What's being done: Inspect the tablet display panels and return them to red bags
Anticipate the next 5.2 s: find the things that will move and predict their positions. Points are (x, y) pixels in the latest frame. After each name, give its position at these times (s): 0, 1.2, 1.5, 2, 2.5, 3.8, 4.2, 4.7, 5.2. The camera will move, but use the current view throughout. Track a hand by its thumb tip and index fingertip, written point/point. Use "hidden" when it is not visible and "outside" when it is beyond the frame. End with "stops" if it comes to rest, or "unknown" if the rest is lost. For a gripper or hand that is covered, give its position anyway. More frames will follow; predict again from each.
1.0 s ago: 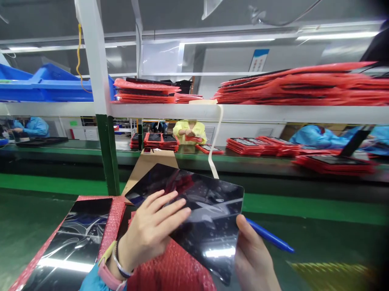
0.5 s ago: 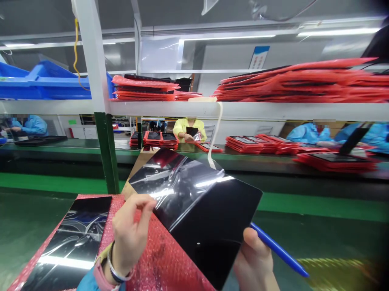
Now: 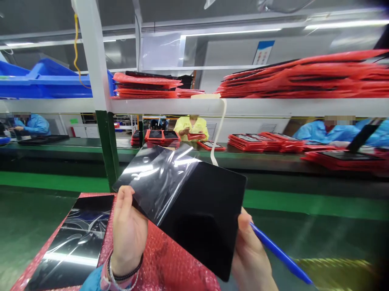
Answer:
black tablet display panel with clear film: (182, 202) (156, 185) (156, 185) (162, 192) (163, 208) (158, 198) (160, 211) (155, 212) (163, 226)
blue pen: (278, 252) (237, 245) (245, 253) (262, 257) (268, 264) (238, 256) (263, 270) (274, 281) (283, 272)
left hand: (130, 186)/(131, 191) (101, 183)/(107, 185) (104, 182)/(107, 185) (109, 181)/(111, 183) (110, 179)/(111, 180) (104, 181)/(110, 180) (106, 178)/(107, 180) (103, 178)/(104, 179) (113, 179)/(114, 191)
right hand: (241, 210)/(227, 199) (205, 240)/(207, 186) (200, 234)/(199, 201) (204, 221)/(198, 209) (210, 227)/(209, 237) (195, 255)/(202, 197) (210, 239)/(196, 225) (220, 243)/(197, 237) (215, 236)/(203, 243)

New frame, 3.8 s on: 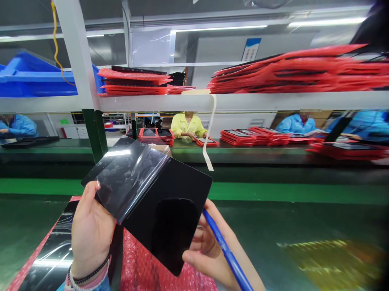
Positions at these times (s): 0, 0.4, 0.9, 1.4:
black tablet display panel with clear film: (149, 198) (151, 211) (146, 212) (155, 227)
blue pen: (227, 251) (251, 265) (262, 274) (270, 264)
left hand: (93, 183)/(98, 183) (95, 181)/(96, 183) (92, 181)/(92, 182) (102, 181)/(103, 193)
right hand: (186, 255)/(193, 195) (200, 237)/(187, 223) (210, 241)/(189, 235) (206, 233)/(195, 240)

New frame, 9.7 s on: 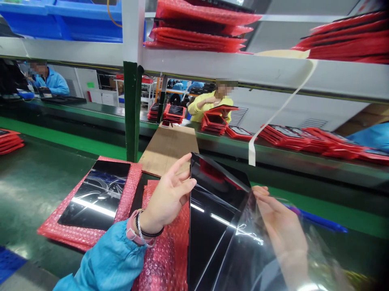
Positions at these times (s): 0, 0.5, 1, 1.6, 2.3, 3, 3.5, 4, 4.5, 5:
black tablet display panel with clear film: (224, 238) (223, 237) (221, 229) (180, 235) (161, 237) (97, 197) stops
black tablet display panel with silver back: hidden hidden hidden hidden (181, 243) (181, 243) (181, 243) (181, 243) (185, 243) (197, 225)
red bubble-wrap bag: (167, 251) (167, 251) (167, 251) (167, 251) (159, 242) (95, 201) stops
blue pen: hidden hidden (315, 230) (214, 207) (235, 233) (246, 251) (249, 279) (242, 283) (252, 272) (310, 279)
left hand: (206, 181)/(195, 154) (199, 178)/(203, 160) (190, 171)/(205, 159) (148, 223)/(148, 205) (152, 209)/(151, 195) (95, 181)/(95, 173) (139, 216)/(140, 206) (153, 233)/(156, 215) (178, 237)/(176, 212) (185, 195)/(182, 179)

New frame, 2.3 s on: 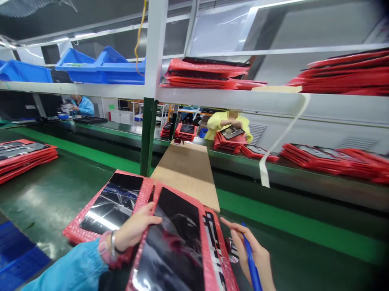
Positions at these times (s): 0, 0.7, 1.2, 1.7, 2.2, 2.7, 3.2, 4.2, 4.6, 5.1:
black tablet display panel with clear film: (172, 247) (117, 203) (124, 202) stops
black tablet display panel with silver back: (214, 247) (214, 247) (214, 247) (214, 247) (194, 261) (204, 240) (205, 216) (210, 214) (215, 213) (209, 205)
red bubble-wrap bag: (170, 247) (116, 207) (124, 204) stops
blue pen: (251, 259) (267, 284) outside outside outside outside outside outside (334, 279) (344, 268)
left hand: (164, 220)/(163, 206) (115, 189)/(115, 183) (152, 225)/(153, 216) (164, 243)/(168, 227) (188, 250)/(186, 226) (194, 207)/(192, 194) (194, 182)/(184, 161) (202, 190)/(198, 170) (202, 189)/(200, 172) (196, 182)/(196, 169)
right hand: (230, 231)/(225, 225) (247, 254)/(239, 241) (223, 267)/(229, 289) (209, 279)/outside (222, 267)/outside (271, 252)/(251, 254) (274, 247)/(255, 226) (255, 219)/(256, 245) (255, 222)/(252, 237) (304, 215)/(287, 223)

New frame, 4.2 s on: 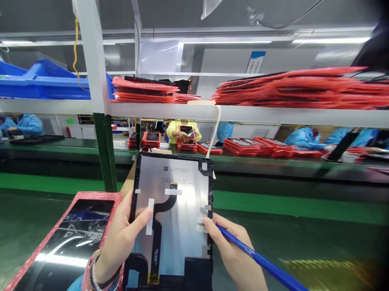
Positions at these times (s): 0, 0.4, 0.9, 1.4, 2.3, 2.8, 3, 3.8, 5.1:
black tablet display panel with silver back: (172, 222) (175, 220) (168, 214) (191, 220) (196, 211) (182, 211) (153, 196) (159, 195) (153, 216)
blue pen: (258, 259) (253, 250) (257, 237) (268, 244) (265, 264) (266, 266) (236, 251) (229, 262) outside
left hand: (154, 204)/(151, 183) (155, 202)/(154, 185) (150, 197)/(150, 183) (174, 232)/(197, 229) (169, 231)/(181, 234) (133, 194)/(133, 197) (118, 204)/(118, 207) (112, 195)/(113, 194) (106, 187)/(107, 188)
right hand: (202, 217)/(207, 241) (202, 220)/(204, 234) (230, 202)/(224, 211) (235, 220)/(204, 218) (229, 240)/(210, 208) (229, 231)/(216, 218) (205, 230)/(209, 197) (201, 263)/(197, 207) (221, 250)/(207, 245)

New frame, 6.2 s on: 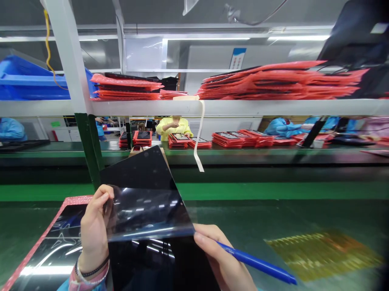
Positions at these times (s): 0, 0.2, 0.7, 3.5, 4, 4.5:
black tablet display panel with silver back: (151, 230) (158, 233) (158, 230) (202, 233) (201, 230) (192, 232)
blue pen: (255, 263) (253, 264) (229, 266) (264, 220) (244, 214) (241, 213)
left hand: (110, 193)/(109, 200) (108, 200)/(117, 210) (106, 201)/(118, 208) unknown
right hand: (196, 231)/(186, 232) (199, 232)/(187, 222) (182, 259)/(172, 219) (234, 211)/(249, 213) (223, 206)/(232, 203) (216, 201)/(224, 199)

